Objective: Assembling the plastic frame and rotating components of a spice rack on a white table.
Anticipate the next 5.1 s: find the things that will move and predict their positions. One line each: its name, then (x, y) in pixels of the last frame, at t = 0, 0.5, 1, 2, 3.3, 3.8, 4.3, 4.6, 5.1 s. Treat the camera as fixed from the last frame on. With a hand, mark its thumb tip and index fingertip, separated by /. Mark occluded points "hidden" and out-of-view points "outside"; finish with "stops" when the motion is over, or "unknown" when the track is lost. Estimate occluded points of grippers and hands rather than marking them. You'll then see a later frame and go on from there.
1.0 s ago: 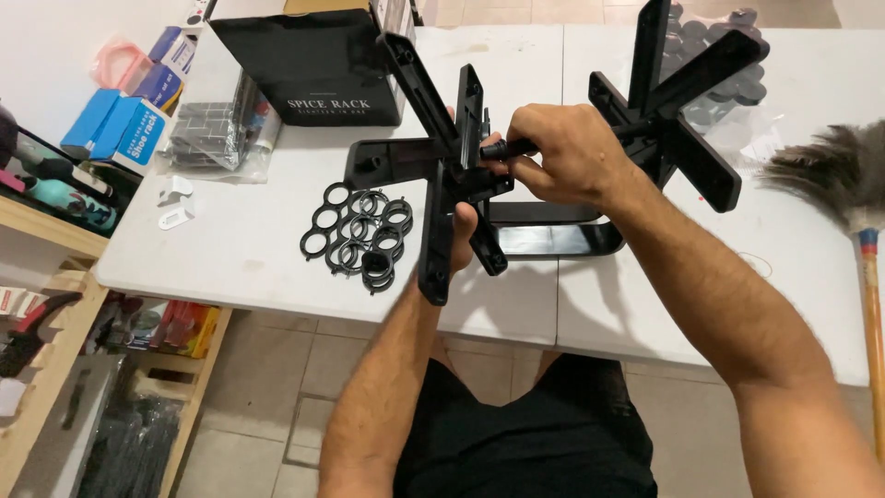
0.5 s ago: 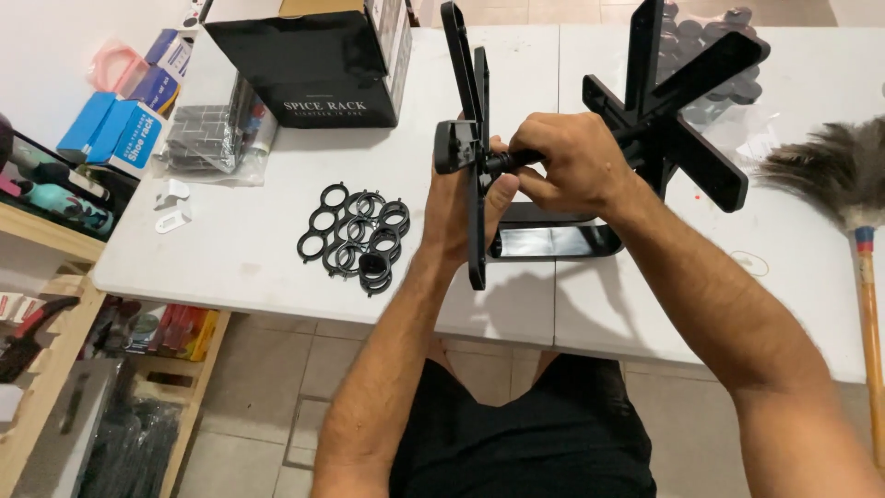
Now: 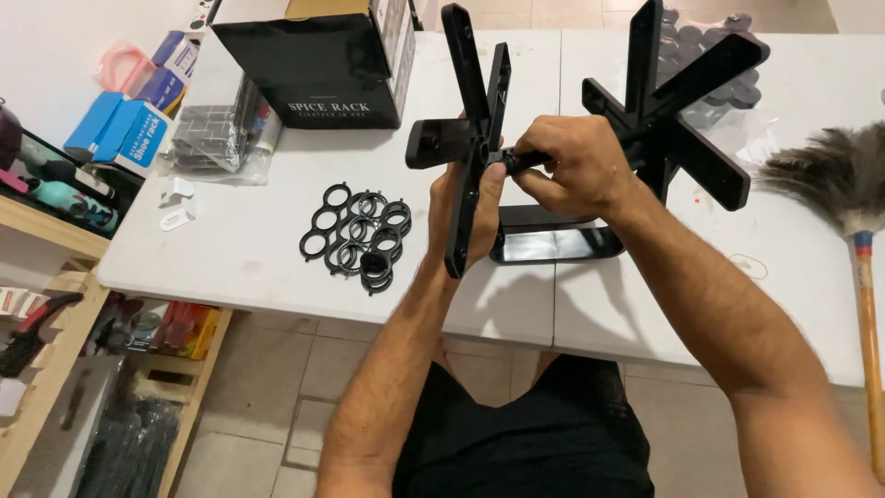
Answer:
black star-shaped spoked wheel: (477, 155) (476, 160) (476, 161) (521, 164) (502, 172) (482, 162) (480, 162) (478, 160) (490, 158)
black spoked wheel with axle: (646, 129) (643, 131) (635, 134) (648, 121) (631, 117) (636, 117) (641, 139) (638, 135) (641, 130)
left hand: (497, 169)/(494, 141) (477, 180)/(476, 190) (484, 180)/(481, 163) (506, 208)/(473, 105) (503, 197)/(485, 156) (487, 222)/(464, 131) (481, 210)/(468, 124) (483, 205)/(467, 124) (496, 200)/(480, 125)
right hand: (521, 165)/(521, 160) (520, 164)/(518, 158) (506, 166)/(510, 156) (546, 177)/(553, 176) (525, 176)/(521, 168) (500, 164)/(500, 155) stops

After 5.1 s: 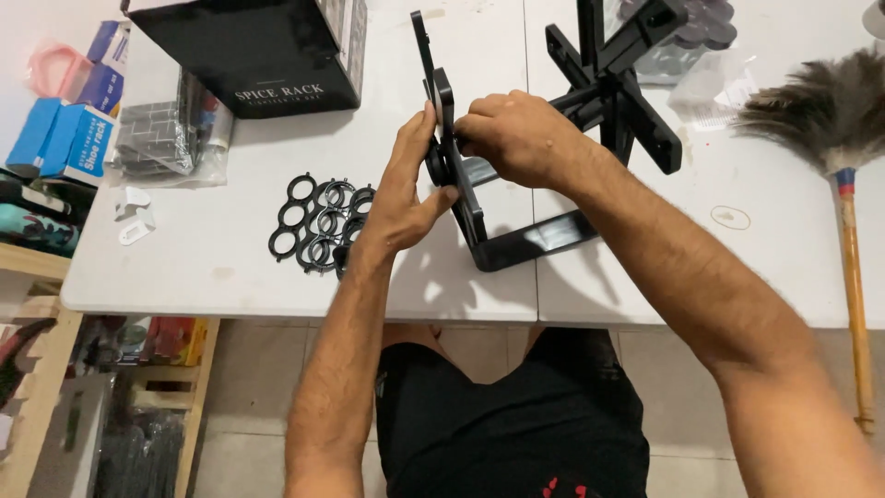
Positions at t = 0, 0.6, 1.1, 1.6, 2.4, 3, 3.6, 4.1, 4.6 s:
black star-shaped spoked wheel: (449, 138) (454, 138) (449, 148) (446, 152) (463, 141) (473, 136) (470, 129) (475, 127) (489, 131)
black spoked wheel with axle: (608, 90) (620, 103) (615, 115) (604, 113) (614, 104) (625, 109) (620, 100) (626, 104) (636, 102)
black rack base stand: (536, 221) (540, 229) (534, 228) (515, 230) (524, 228) stops
left hand: (459, 185)/(432, 104) (465, 190)/(431, 103) (458, 166)/(427, 100) (440, 176)/(427, 128) (447, 193)/(423, 128) (454, 178)/(444, 123) (470, 188)/(449, 142) (470, 182)/(449, 139) (477, 187)/(459, 143)
right hand: (460, 148)/(465, 138) (467, 144)/(482, 150) (462, 159)/(487, 156) (461, 155)/(480, 155) (479, 149)/(470, 132) (486, 136)/(496, 140) (506, 134)/(497, 139) (489, 130)/(489, 129) (502, 128)/(515, 128)

